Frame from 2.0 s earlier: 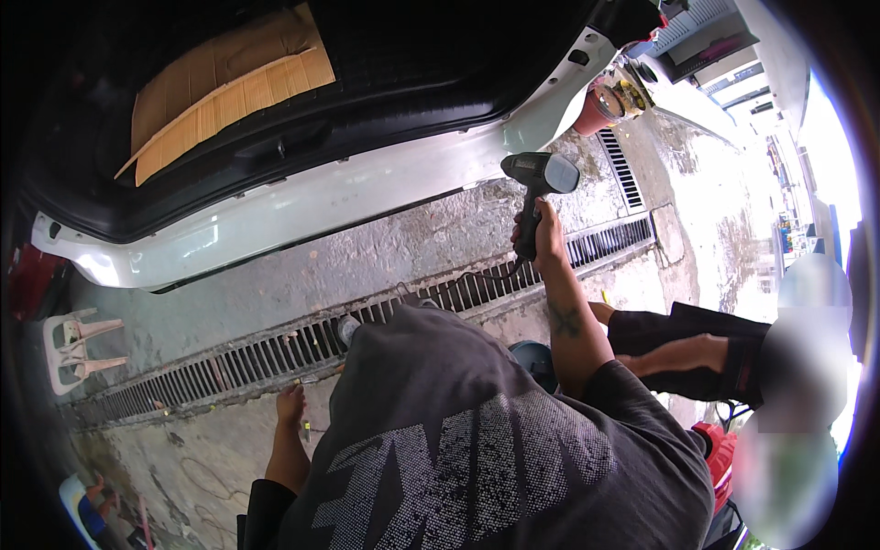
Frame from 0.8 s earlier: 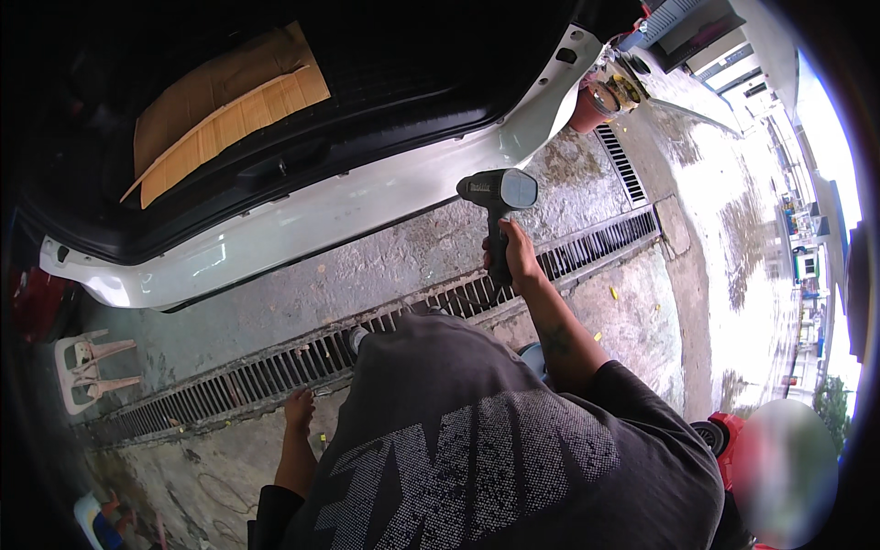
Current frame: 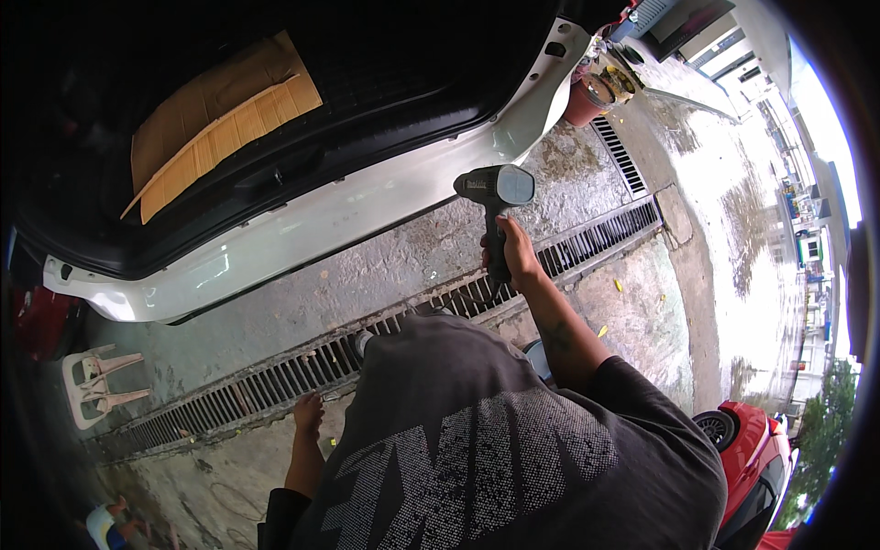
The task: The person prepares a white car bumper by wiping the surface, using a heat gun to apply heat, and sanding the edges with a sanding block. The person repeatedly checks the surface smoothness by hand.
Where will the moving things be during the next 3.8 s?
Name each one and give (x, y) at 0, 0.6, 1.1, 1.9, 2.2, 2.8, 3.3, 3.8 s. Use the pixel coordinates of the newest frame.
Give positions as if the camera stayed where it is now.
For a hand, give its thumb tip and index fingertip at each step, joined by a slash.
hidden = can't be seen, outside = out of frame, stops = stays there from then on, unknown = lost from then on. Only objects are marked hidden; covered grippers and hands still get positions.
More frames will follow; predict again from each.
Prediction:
dark green heat gun: (494, 194) (490, 194) (479, 197) (466, 200) (485, 201) (516, 189) (549, 189) (533, 174)
left hand: (318, 394)/(319, 393) (321, 395)/(321, 395) (321, 395)/(322, 395) (319, 396)/(320, 397) (317, 399)/(318, 399) (317, 400)/(317, 400) (372, 292)/(355, 281) (448, 223)/(458, 185)
right hand: (501, 218)/(493, 227) (497, 217)/(490, 226) (487, 221)/(481, 231) (475, 226)/(468, 231) (491, 223)/(483, 230) (515, 213)/(508, 221) (522, 227)/(527, 216) (508, 219)/(515, 209)

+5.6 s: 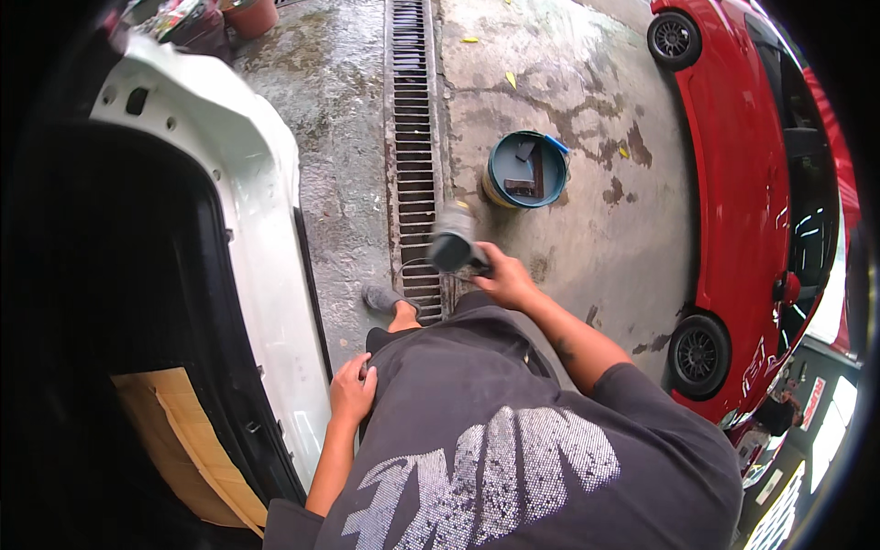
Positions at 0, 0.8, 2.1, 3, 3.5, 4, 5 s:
dark green heat gun: (457, 246) (568, 251) (549, 250) hidden hidden hidden hidden
long dark sanding block: (538, 170) (538, 170) (563, 175) (290, 260) (278, 261) (263, 260) (266, 261)
left hand: (372, 373)/(367, 359) (393, 372)/(375, 366) (408, 379)/(394, 378) (281, 255)/(295, 240) (280, 260)/(291, 247) stops
right hand: (466, 282)/(471, 246) (567, 256)/(577, 254) (557, 185)/(560, 179) (311, 267)/(288, 249) (275, 272)/(281, 256) (267, 273)/(267, 264) (274, 274)/(276, 266)

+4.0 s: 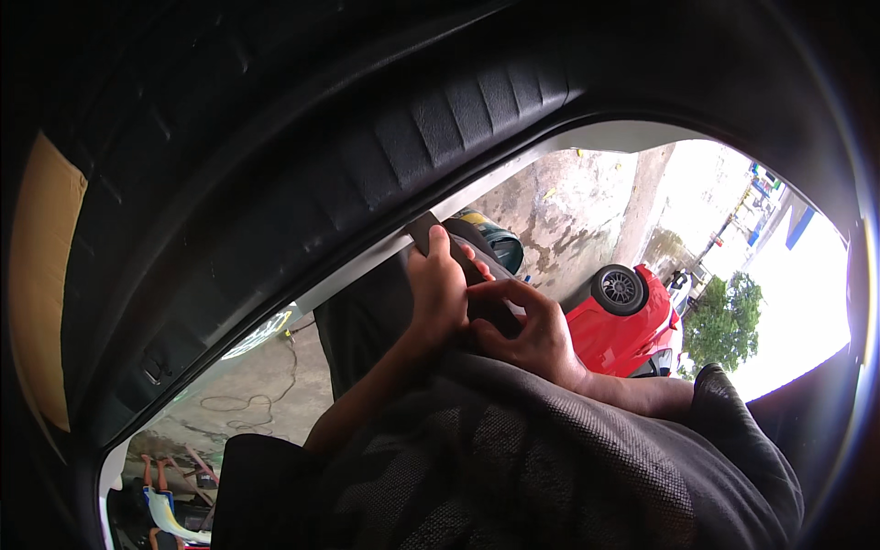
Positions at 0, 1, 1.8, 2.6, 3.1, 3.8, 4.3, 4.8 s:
long dark sanding block: (467, 269) (465, 271) (520, 262) (520, 235) (516, 243) (577, 261) (564, 277) (483, 302)
left hand: (435, 225)/(453, 239) (436, 224)/(454, 233) (498, 210)/(508, 222) (486, 184)/(508, 202) (488, 185)/(501, 199) (450, 239)/(422, 211) (324, 339)/(288, 341) (258, 365)/(244, 356)
right hand: (481, 329)/(474, 295) (478, 329)/(475, 309) (543, 315)/(543, 260) (543, 274)/(540, 238) (538, 280)/(533, 238) (578, 278)/(584, 256) (561, 286)/(564, 269) (485, 313)/(486, 295)

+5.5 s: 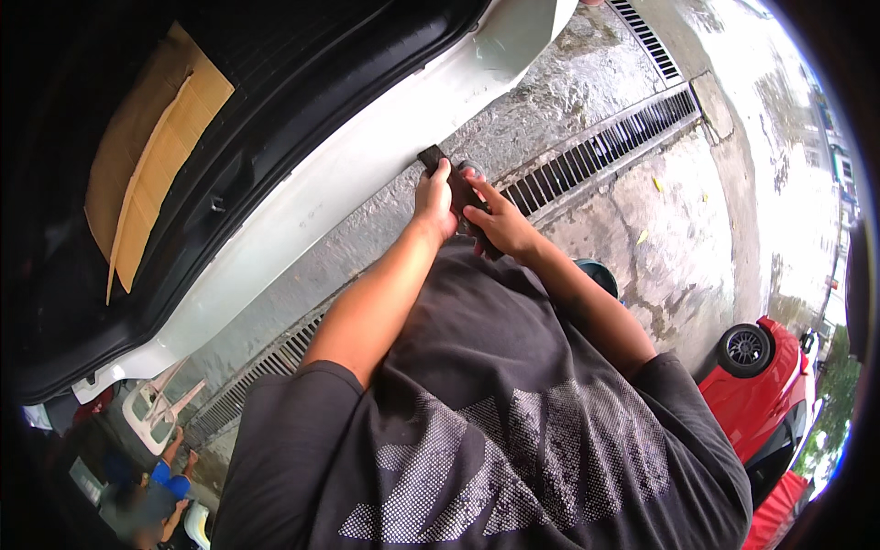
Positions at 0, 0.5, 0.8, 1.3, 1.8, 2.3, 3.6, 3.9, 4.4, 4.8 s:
long dark sanding block: (462, 201) (467, 192) (468, 191) (467, 195) (588, 240) hidden (603, 187) (566, 152) (526, 105) (525, 113)
left hand: (441, 158)/(457, 166) (456, 154)/(459, 168) (462, 155)/(459, 168) (462, 159)/(457, 170) (354, 257)/(334, 245) (396, 219)/(347, 186) (487, 137)/(474, 96) (393, 204)/(355, 172) (500, 118)/(512, 123) (485, 91)/(515, 99)
right hand: (466, 214)/(467, 184) (478, 217)/(475, 189) (477, 214)/(477, 188) (475, 217)/(476, 189) (577, 241)/(578, 243) (577, 291)/(573, 298) (610, 224)/(612, 197) (587, 190)/(582, 153) (554, 137)/(542, 103) (529, 97)/(517, 95)

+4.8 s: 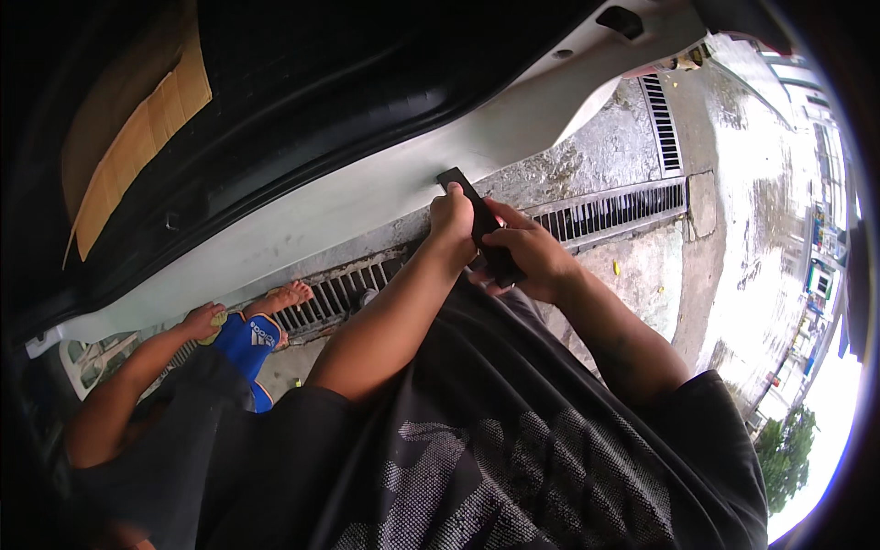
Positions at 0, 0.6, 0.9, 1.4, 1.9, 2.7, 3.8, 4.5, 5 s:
long dark sanding block: (481, 225) (475, 221) (492, 228) (506, 206) (501, 205) (498, 193) (574, 343) (585, 312) (534, 219)
left hand: (453, 183)/(481, 198) (449, 179)/(469, 206) (482, 181)/(485, 197) (516, 174)/(492, 191) (511, 174)/(494, 199) (508, 163)/(495, 185) (557, 195)/(513, 151) (581, 167)/(517, 124) (520, 183)/(515, 194)
right hand: (486, 225)/(480, 206) (472, 211)/(473, 198) (497, 229)/(497, 207) (509, 227)/(517, 197) (502, 226)/(513, 197) (496, 220)/(505, 193) (575, 365)/(588, 341) (583, 341)/(597, 310) (544, 265)/(555, 221)

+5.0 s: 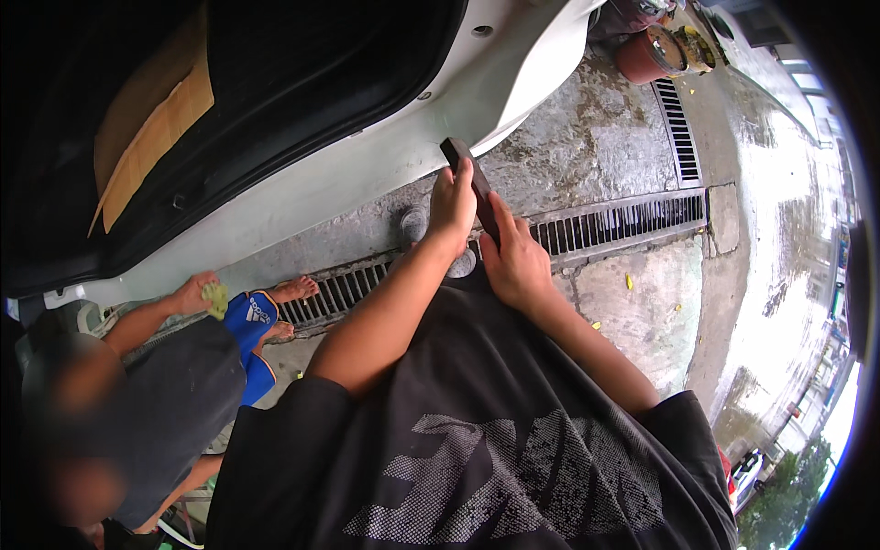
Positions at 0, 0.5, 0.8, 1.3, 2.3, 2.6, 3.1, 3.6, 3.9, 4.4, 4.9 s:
long dark sanding block: (478, 195) (463, 169) (461, 167) (448, 179) (422, 173) (454, 157) (478, 166) (453, 178) (443, 166) (429, 169) (432, 172)
left hand: (461, 160)/(468, 175) (470, 138)/(458, 150) (470, 135)/(453, 148) (457, 149)/(452, 164) (429, 147)/(433, 162) (452, 143)/(443, 154) (470, 148)/(461, 161) (428, 157)/(443, 162) (443, 154)/(452, 165) (428, 154)/(443, 171) (404, 213)/(362, 177)
right hand: (486, 241)/(499, 196) (467, 209)/(482, 163) (459, 205)/(478, 171) (431, 209)/(454, 169) (411, 209)/(424, 166) (453, 189)/(461, 158) (497, 201)/(487, 167) (484, 208)/(465, 171) (453, 188)/(456, 169) (429, 186)/(439, 168) (475, 198)/(451, 160)

